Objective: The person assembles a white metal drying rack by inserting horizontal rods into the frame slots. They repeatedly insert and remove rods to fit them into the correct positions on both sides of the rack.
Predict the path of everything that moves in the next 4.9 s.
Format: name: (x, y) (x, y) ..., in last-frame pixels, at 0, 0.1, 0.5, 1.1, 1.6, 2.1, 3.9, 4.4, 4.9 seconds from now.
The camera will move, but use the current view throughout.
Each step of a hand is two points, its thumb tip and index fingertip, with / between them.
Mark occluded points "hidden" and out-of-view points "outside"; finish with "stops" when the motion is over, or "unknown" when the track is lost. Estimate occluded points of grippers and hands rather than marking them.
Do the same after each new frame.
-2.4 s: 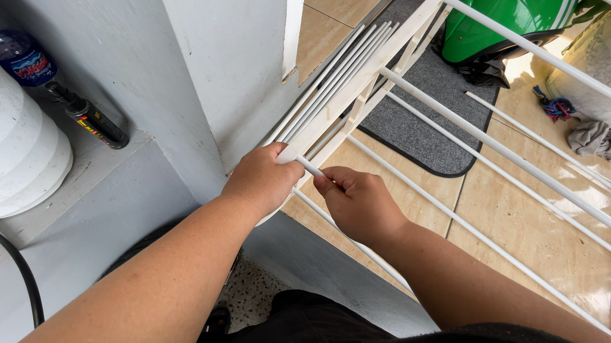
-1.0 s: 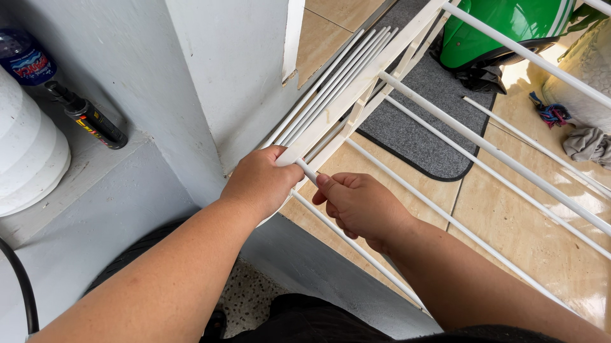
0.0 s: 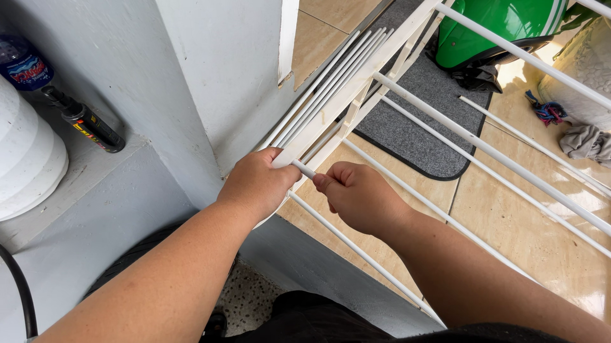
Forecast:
white metal rod: (306, 171) (307, 170) (305, 170) (305, 173) (303, 167) (305, 170) (421, 283) (398, 309) (478, 327)
left hand: (298, 174)/(295, 167) (298, 173)/(295, 167) (298, 172)/(294, 168) (297, 172)/(292, 165) (296, 172)/(293, 166) (296, 174)/(293, 167) (214, 259)/(221, 272) (248, 284)/(221, 291) (283, 253)/(270, 255)
right hand: (314, 178)/(325, 204) (314, 178)/(325, 203) (308, 181)/(318, 197) (308, 177)/(303, 202) (306, 177)/(304, 195) (304, 183)/(311, 194) unknown

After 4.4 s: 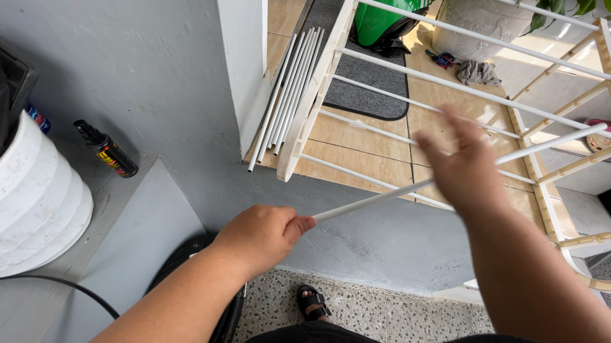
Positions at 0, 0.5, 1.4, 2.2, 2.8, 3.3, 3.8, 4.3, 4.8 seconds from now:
white metal rod: (428, 183) (477, 173) (351, 141) (342, 150) (326, 142) (322, 138) (321, 138) (314, 133) (309, 131)
left hand: (316, 220)/(290, 244) (330, 190)/(316, 202) (306, 144)/(295, 135) (307, 142)/(298, 137) (305, 140)/(298, 135) (305, 141)/(290, 131) stops
right hand: (424, 142)/(434, 128) (383, 192)/(383, 187) (368, 153)/(354, 138) (359, 155)/(349, 159) (341, 147)/(339, 155) (329, 147)/(335, 156) (321, 144)/(325, 149) (316, 140)/(323, 148) (315, 133)/(321, 151)

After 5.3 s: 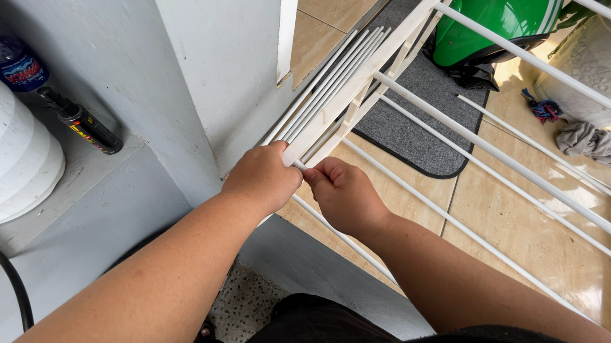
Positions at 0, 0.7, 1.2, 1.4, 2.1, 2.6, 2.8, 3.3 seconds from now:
white metal rod: (301, 166) (310, 176) (316, 184) (310, 169) (304, 170) (317, 175) (310, 170) (311, 173)
left hand: (292, 178)/(279, 148) (289, 177)/(282, 154) (290, 177)/(285, 160) (292, 174)/(287, 162) (290, 179)/(284, 152) (291, 176)/(283, 150) (290, 177)/(280, 147) (301, 176)/(312, 164)
right hand: (305, 175)/(306, 191) (311, 192)/(312, 193) (308, 191)/(313, 197) (315, 184)/(313, 196) (312, 182)/(312, 199) (308, 186)/(322, 195) (307, 182)/(316, 202) (311, 179)/(317, 193)

